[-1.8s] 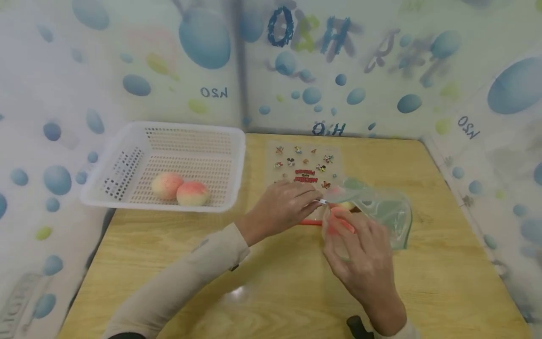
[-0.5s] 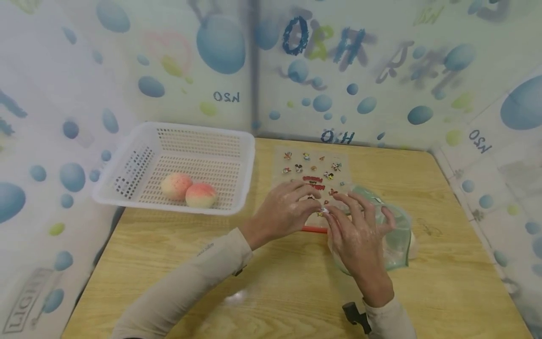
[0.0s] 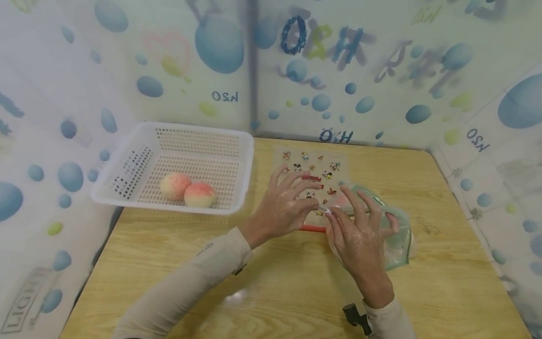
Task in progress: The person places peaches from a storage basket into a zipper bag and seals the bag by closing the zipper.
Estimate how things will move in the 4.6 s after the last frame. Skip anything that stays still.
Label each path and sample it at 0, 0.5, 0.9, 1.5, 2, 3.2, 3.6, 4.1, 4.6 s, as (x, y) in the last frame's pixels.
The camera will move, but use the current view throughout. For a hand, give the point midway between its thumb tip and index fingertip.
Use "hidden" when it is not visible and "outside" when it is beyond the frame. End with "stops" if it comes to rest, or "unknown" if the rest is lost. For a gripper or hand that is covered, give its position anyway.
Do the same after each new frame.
left hand: (311, 205) (308, 204) (306, 204) (303, 204) (300, 203) (295, 200) (294, 198) (306, 207) (303, 205)
right hand: (327, 212) (328, 212) (330, 215) (336, 219) (339, 220) stops

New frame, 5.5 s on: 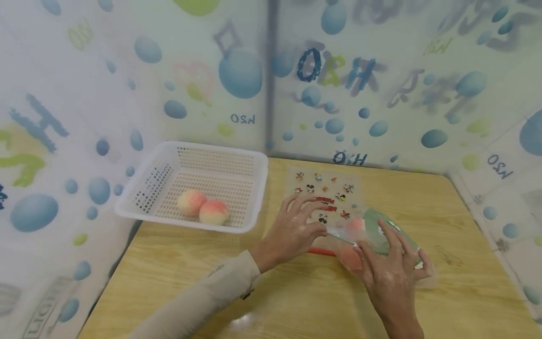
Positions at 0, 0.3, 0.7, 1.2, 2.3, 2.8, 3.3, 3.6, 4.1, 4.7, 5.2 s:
zipper bag with green dinosaur print: (379, 249) (379, 249) (379, 248) (377, 248) (376, 247) (374, 247) (374, 247) (374, 246) (372, 246) (369, 245) (367, 247)
left hand: (321, 232) (320, 232) (319, 231) (317, 229) (313, 223) (307, 221) (307, 222) (305, 223) (301, 221) (294, 227) (287, 237)
right hand: (354, 249) (355, 250) (358, 252) (365, 252) (384, 252) (429, 259) (430, 261) (430, 263) (425, 268) (398, 275) (379, 283)

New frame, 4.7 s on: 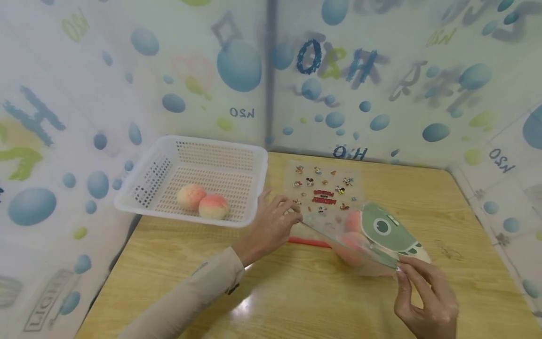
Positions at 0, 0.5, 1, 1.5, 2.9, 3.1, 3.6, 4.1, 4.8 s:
zipper bag with green dinosaur print: (369, 239) (367, 241) (359, 252) (358, 255) (360, 255) (363, 253) (375, 249) (388, 240) (399, 233)
left hand: (294, 221) (287, 232) (283, 239) (285, 246) (283, 235) (282, 242) (281, 241) (277, 237) (275, 236)
right hand: (398, 268) (379, 277) (345, 302) (334, 306) (336, 255) (340, 252) (351, 245) (369, 247) (382, 239)

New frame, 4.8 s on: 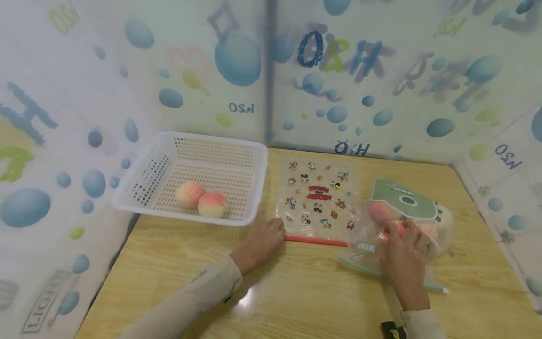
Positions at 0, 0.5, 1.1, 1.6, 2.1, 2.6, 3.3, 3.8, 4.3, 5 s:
zipper bag with green dinosaur print: (402, 233) (407, 225) (410, 216) (410, 211) (411, 207) (412, 209) (414, 213) stops
right hand: (384, 238) (392, 229) (399, 224) (398, 218) (400, 216) (406, 221) (406, 228) (354, 239) (337, 246) (340, 243)

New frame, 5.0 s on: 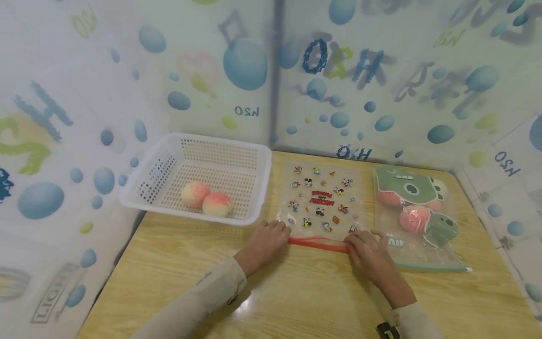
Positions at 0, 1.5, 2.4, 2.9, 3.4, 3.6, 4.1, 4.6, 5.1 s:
left hand: (281, 236) (295, 224) (289, 218) (293, 215) (294, 213) (289, 213) stops
right hand: (342, 245) (351, 233) (348, 236) (350, 241) (349, 231) (350, 231) (346, 227) (348, 230) (354, 230)

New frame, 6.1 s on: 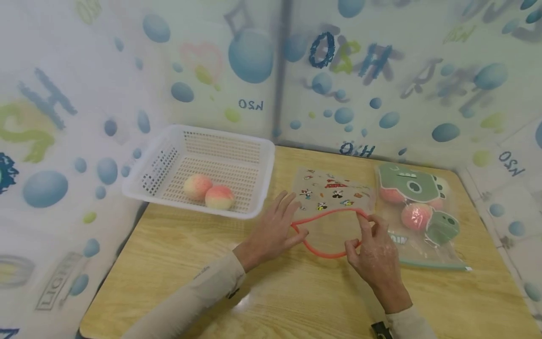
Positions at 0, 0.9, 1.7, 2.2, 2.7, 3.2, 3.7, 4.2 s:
Mickey Mouse bag with red zipper: (335, 207) (330, 202) (332, 203) (329, 201) (329, 200) stops
pink and yellow peach: (219, 198) (219, 198) (219, 198) (219, 198) (223, 196) (227, 194) (233, 188) (244, 186)
left hand: (299, 218) (261, 215) (224, 189) (219, 196) (217, 197) (223, 193) (228, 187) (240, 189)
right hand: (354, 227) (353, 221) (352, 223) (349, 222) (349, 222) (348, 223) (346, 221) (345, 217)

